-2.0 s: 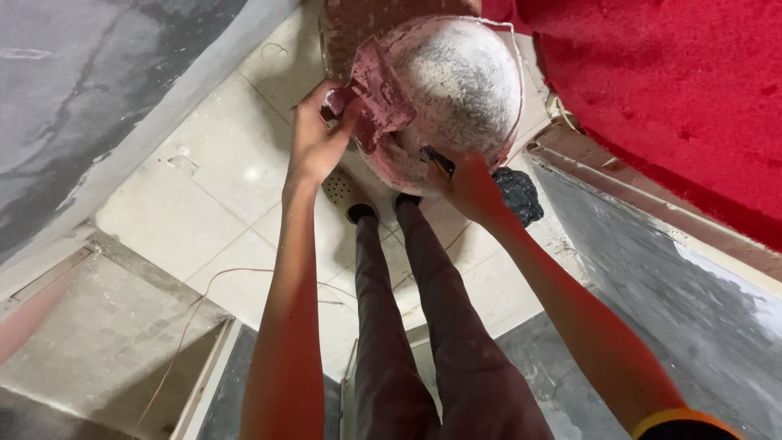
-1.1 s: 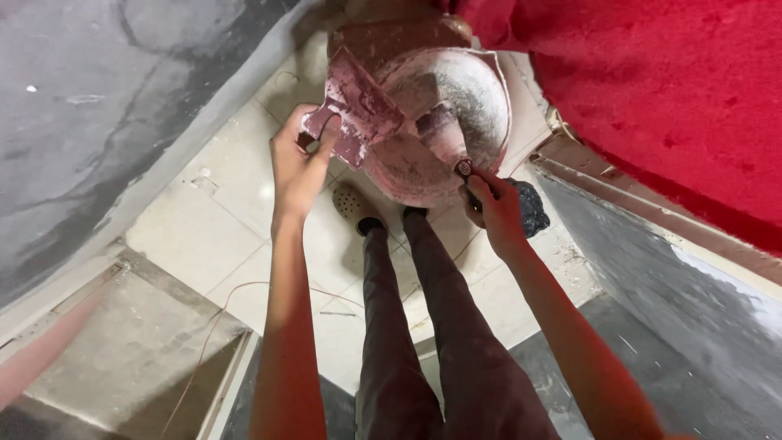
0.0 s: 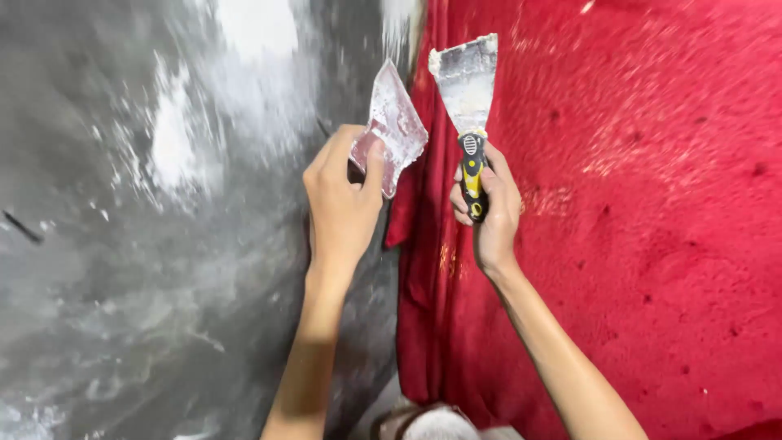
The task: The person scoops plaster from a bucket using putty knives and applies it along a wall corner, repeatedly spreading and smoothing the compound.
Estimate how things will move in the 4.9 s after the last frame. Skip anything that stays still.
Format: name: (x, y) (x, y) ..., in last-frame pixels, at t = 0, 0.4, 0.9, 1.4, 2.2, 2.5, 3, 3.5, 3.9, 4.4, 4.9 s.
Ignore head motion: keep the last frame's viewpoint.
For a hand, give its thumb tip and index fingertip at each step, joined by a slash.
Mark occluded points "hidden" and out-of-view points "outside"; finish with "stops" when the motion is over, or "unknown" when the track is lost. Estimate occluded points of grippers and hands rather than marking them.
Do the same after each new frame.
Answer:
wide maroon plastic scraper: (391, 132) outside outside outside outside outside outside outside outside outside outside
metal putty knife with black and yellow handle: (472, 132) outside outside outside outside outside outside outside outside outside outside
left hand: (379, 143)/(370, 137) outside outside outside outside outside outside outside outside outside outside
right hand: (488, 169)/(473, 139) outside outside outside outside outside outside outside outside outside outside

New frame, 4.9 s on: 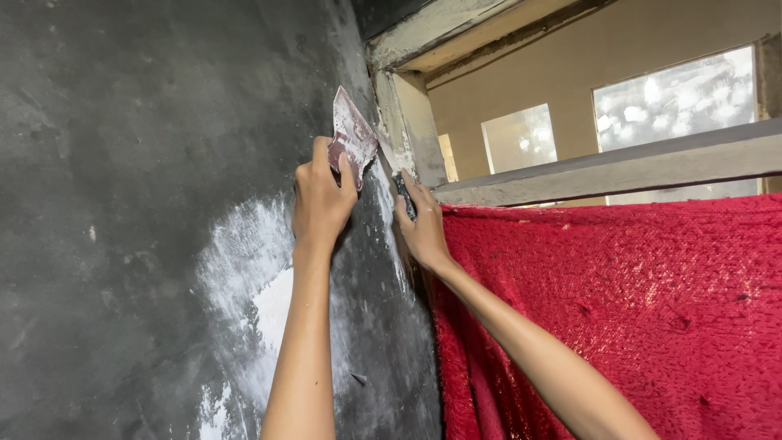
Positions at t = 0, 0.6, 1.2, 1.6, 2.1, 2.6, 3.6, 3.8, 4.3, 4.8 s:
wide maroon plastic scraper: (352, 138) (428, 380) outside outside outside outside outside outside outside outside
metal putty knife with black and yellow handle: (397, 174) (449, 323) outside outside outside outside outside outside outside outside
left hand: (343, 156)/(335, 147) (423, 406)/(418, 392) outside outside outside outside outside outside outside outside
right hand: (399, 198)/(404, 169) (445, 388)/(450, 353) outside outside outside outside outside outside outside outside

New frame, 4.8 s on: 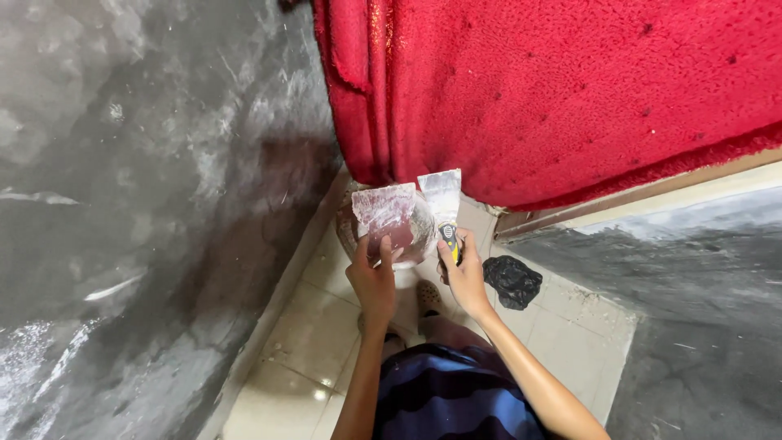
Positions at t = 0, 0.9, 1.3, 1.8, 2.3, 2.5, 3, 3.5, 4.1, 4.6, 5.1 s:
wide maroon plastic scraper: (385, 218) (386, 216) (384, 218) (389, 216) (388, 218) (385, 219) (356, 208) outside hidden hidden hidden
metal putty knife with black and yellow handle: (446, 224) (438, 227) (428, 230) (422, 231) (412, 233) (411, 235) (421, 210) outside hidden hidden hidden
left hand: (387, 238)/(384, 231) (390, 237)/(383, 231) (391, 236)/(385, 232) (392, 238)/(385, 228) (390, 239)/(385, 230) (388, 240)/(384, 230) (357, 229)/(352, 222) outside unknown
right hand: (441, 244)/(445, 236) (433, 246)/(437, 238) (423, 250)/(426, 244) (417, 252)/(421, 250) (405, 255)/(409, 248) (404, 258)/(408, 250) (421, 232)/(419, 223) outside unknown

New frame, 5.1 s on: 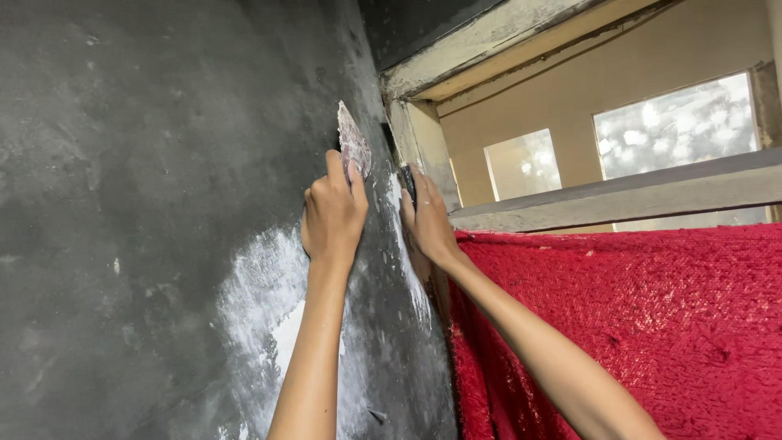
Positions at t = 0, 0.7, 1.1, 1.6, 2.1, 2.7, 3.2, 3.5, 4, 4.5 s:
wide maroon plastic scraper: (352, 143) (345, 150) (346, 150) (346, 154) (345, 152) (345, 158) (347, 161) (346, 158) (350, 188) (354, 197)
metal putty knife with black and yellow handle: (402, 166) (401, 171) (404, 171) (403, 176) (403, 172) (401, 193) (402, 203) (402, 221) (401, 227) (405, 238)
left hand: (352, 166)/(336, 160) (344, 167)/(331, 166) (343, 168)/(332, 165) (344, 170)/(332, 169) (343, 169)/(331, 168) (343, 175)/(330, 174) (343, 177)/(331, 177) (341, 177)/(328, 173) (345, 206)/(335, 205) (351, 213)/(341, 213)
right hand: (406, 192)/(413, 162) (403, 199)/(411, 167) (406, 199)/(416, 166) (404, 203)/(414, 172) (405, 202)/(415, 169) (402, 221)/(413, 188) (403, 232)/(412, 200) (407, 249)/(412, 215) (404, 254)/(415, 219) (404, 265)/(417, 230)

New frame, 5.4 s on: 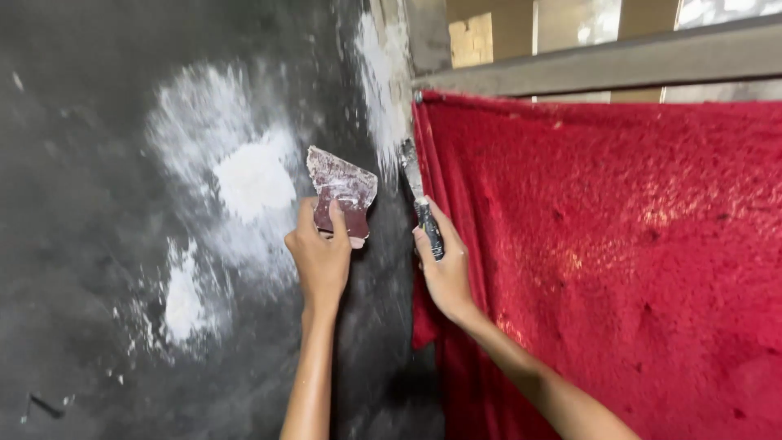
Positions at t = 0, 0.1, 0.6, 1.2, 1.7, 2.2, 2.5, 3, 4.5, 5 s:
wide maroon plastic scraper: (342, 194) (351, 229) (407, 388) (431, 416) (439, 405) (441, 402) (441, 402) (439, 409) (440, 413) (440, 417)
metal putty knife with black and yellow handle: (420, 199) (426, 227) (474, 404) outside (479, 433) (478, 421) (480, 433) (483, 427) (473, 436) outside
left hand: (338, 203)/(333, 203) (347, 237)/(340, 237) (406, 400)/(399, 400) (438, 416)/(433, 417) (437, 404)/(435, 408) (435, 399)/(433, 399) (433, 399)/(434, 400) (436, 407)/(433, 404) (435, 411)/(433, 417) (436, 414)/(433, 421)
right hand: (419, 230)/(429, 196) (423, 261)/(428, 230) (484, 420)/(479, 410) outside outside/(495, 433) (486, 428)/(490, 422) (493, 439)/(488, 431) (494, 434)/(491, 425) outside outside

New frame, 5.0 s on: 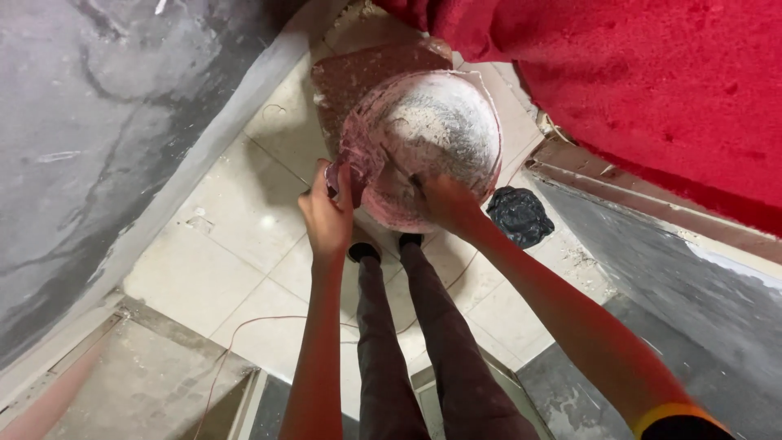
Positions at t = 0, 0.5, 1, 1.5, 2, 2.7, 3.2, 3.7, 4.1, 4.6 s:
wide maroon plastic scraper: (353, 170) (357, 170) (361, 171) (346, 151) (344, 152) (345, 156) (350, 156) (351, 156) stops
metal putty knife with black and yellow handle: (411, 177) (427, 170) (406, 188) (412, 179) (422, 199) (412, 185) (443, 186) (417, 185) (430, 204) (448, 159)
left hand: (345, 167)/(340, 173) (345, 170)/(340, 175) (347, 165)/(340, 169) (334, 154)/(327, 161) (334, 155)/(327, 161) (337, 155)/(332, 161) (339, 158)/(332, 156) (340, 157)/(333, 165) stops
right hand: (418, 191)/(420, 182) (434, 185)/(436, 182) (412, 200)/(412, 189) (420, 191)/(427, 192) (430, 208)/(426, 202) (419, 200)/(419, 185) (451, 202)/(454, 204) (424, 198)/(426, 186) (438, 214)/(435, 208) (458, 180)/(476, 187)

